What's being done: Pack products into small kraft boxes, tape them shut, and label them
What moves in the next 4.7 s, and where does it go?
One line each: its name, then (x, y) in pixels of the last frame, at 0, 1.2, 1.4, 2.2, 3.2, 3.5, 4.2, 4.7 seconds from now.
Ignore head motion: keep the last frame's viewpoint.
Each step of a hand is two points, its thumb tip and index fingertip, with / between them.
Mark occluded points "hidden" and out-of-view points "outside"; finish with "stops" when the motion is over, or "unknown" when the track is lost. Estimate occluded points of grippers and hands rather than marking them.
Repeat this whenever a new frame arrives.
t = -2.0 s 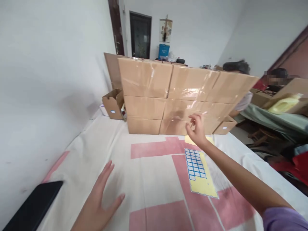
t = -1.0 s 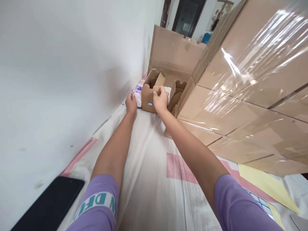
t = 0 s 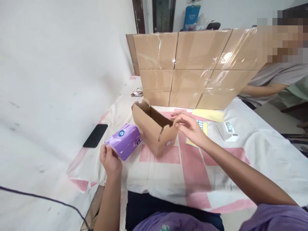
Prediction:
small kraft box: (154, 128) (176, 147) (176, 147) (171, 144) (164, 140) (163, 139) (166, 138) (165, 136)
purple tissue pack: (124, 142) (154, 124) (163, 119) (172, 125) (165, 143) (171, 138) (166, 137) hidden
right hand: (174, 123)/(176, 124) (166, 126)/(158, 111) (172, 111)/(169, 96) (175, 132)/(169, 101) (164, 142)/(160, 142) (160, 143)/(157, 146) (186, 148)/(182, 135) (182, 136)/(191, 113)

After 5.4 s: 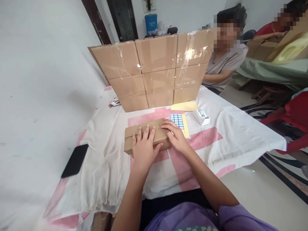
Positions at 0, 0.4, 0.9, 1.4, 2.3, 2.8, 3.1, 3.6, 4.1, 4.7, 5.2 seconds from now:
right hand: (167, 131)/(160, 129) (210, 117)/(208, 118) (201, 118)/(204, 117) unknown

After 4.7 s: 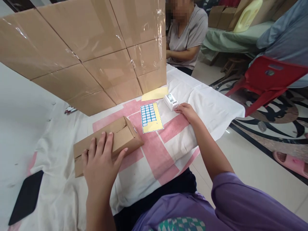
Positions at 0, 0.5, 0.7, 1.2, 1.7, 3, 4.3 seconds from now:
small kraft box: (108, 146) (107, 144) (107, 144) (106, 146) (101, 151) (106, 153) (116, 149)
strip of clear tape: hidden (137, 119) (111, 127) (100, 132) (94, 139) (110, 132) (113, 131)
left hand: (124, 147)/(110, 132) (124, 146)/(108, 132) (118, 148)/(104, 135) (102, 146)/(107, 136) (96, 141)/(104, 131) (106, 133)/(110, 136) (101, 133)/(104, 137)
right hand: (176, 107)/(178, 109) (140, 121)/(144, 122) (113, 133)/(116, 131) (106, 141)/(105, 137) (104, 146)/(103, 141) (118, 135)/(118, 133) (121, 124)/(115, 118)

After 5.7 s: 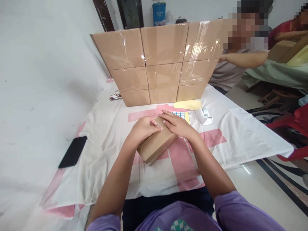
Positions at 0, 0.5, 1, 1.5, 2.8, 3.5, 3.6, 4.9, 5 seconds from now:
small kraft box: (157, 141) (158, 141) (156, 141) (156, 141) (146, 132) stops
yellow sheet of blue-edged labels: (182, 117) (182, 117) (182, 117) (182, 117) (180, 124) (185, 129) (188, 129) (187, 134) (186, 135)
strip of clear tape: (157, 124) (159, 124) hidden hidden (147, 123) stops
left hand: (163, 129)/(157, 130) (163, 128)/(156, 128) (160, 125)/(155, 129) (159, 124)/(155, 120) (185, 148)/(186, 137) (190, 132)/(184, 117) (191, 128)/(184, 112) (191, 121)/(189, 117) (192, 121)/(190, 118)
right hand: (165, 121)/(158, 116) (165, 121)/(158, 116) (165, 122)/(158, 116) (165, 121)/(159, 116) (194, 112)/(193, 113) (190, 124)/(187, 121) (190, 122)/(187, 119) (194, 118)/(193, 123) (193, 116)/(197, 124)

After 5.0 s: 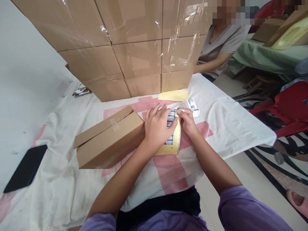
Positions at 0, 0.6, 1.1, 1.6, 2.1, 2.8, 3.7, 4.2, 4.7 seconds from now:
yellow sheet of blue-edged labels: (169, 133) (170, 133) (173, 139) (176, 142) (177, 142) (176, 142) (175, 142) (176, 137) (171, 122)
left hand: (174, 117)/(172, 113) (173, 117)/(165, 116) (177, 120)/(172, 122) (173, 119)/(171, 124) (173, 118)/(172, 121) (169, 123)/(170, 118) (166, 120)/(168, 116) (168, 116)/(171, 117) (141, 128)/(146, 125)
right hand: (176, 111)/(180, 120) (175, 116)/(172, 121) (179, 112)/(179, 125) (179, 111)/(182, 123) (178, 111)/(182, 123) (173, 113)/(174, 124) (174, 111)/(177, 123) (178, 108)/(181, 117) (171, 108)/(173, 109)

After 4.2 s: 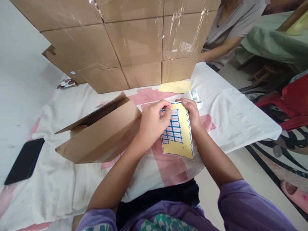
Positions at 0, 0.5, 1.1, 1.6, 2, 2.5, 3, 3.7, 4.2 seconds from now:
small kraft box: (101, 131) (101, 131) (101, 131) (101, 131) (101, 131) (113, 131) (117, 127) (117, 128) (115, 127)
yellow sheet of blue-edged labels: (177, 131) (171, 116) (167, 111) stops
small white label sticker: hidden (144, 116) (108, 143) (103, 164) (99, 162) (121, 142) (145, 113) (129, 97) (126, 101)
left hand: (169, 108)/(172, 110) (140, 121)/(145, 118) (107, 146)/(107, 140) (102, 167)/(97, 154) (85, 164)/(79, 156) (80, 136)/(88, 119) (114, 127)/(102, 113) (112, 123)/(101, 106) (99, 111)/(105, 95)
right hand: (180, 99)/(184, 110) (172, 100)/(174, 101) (161, 102)/(160, 87) (103, 165)/(104, 168) (98, 160)/(109, 155) (120, 142)/(127, 136) (146, 113)/(151, 112) (130, 97)/(136, 93) (128, 99)/(136, 95)

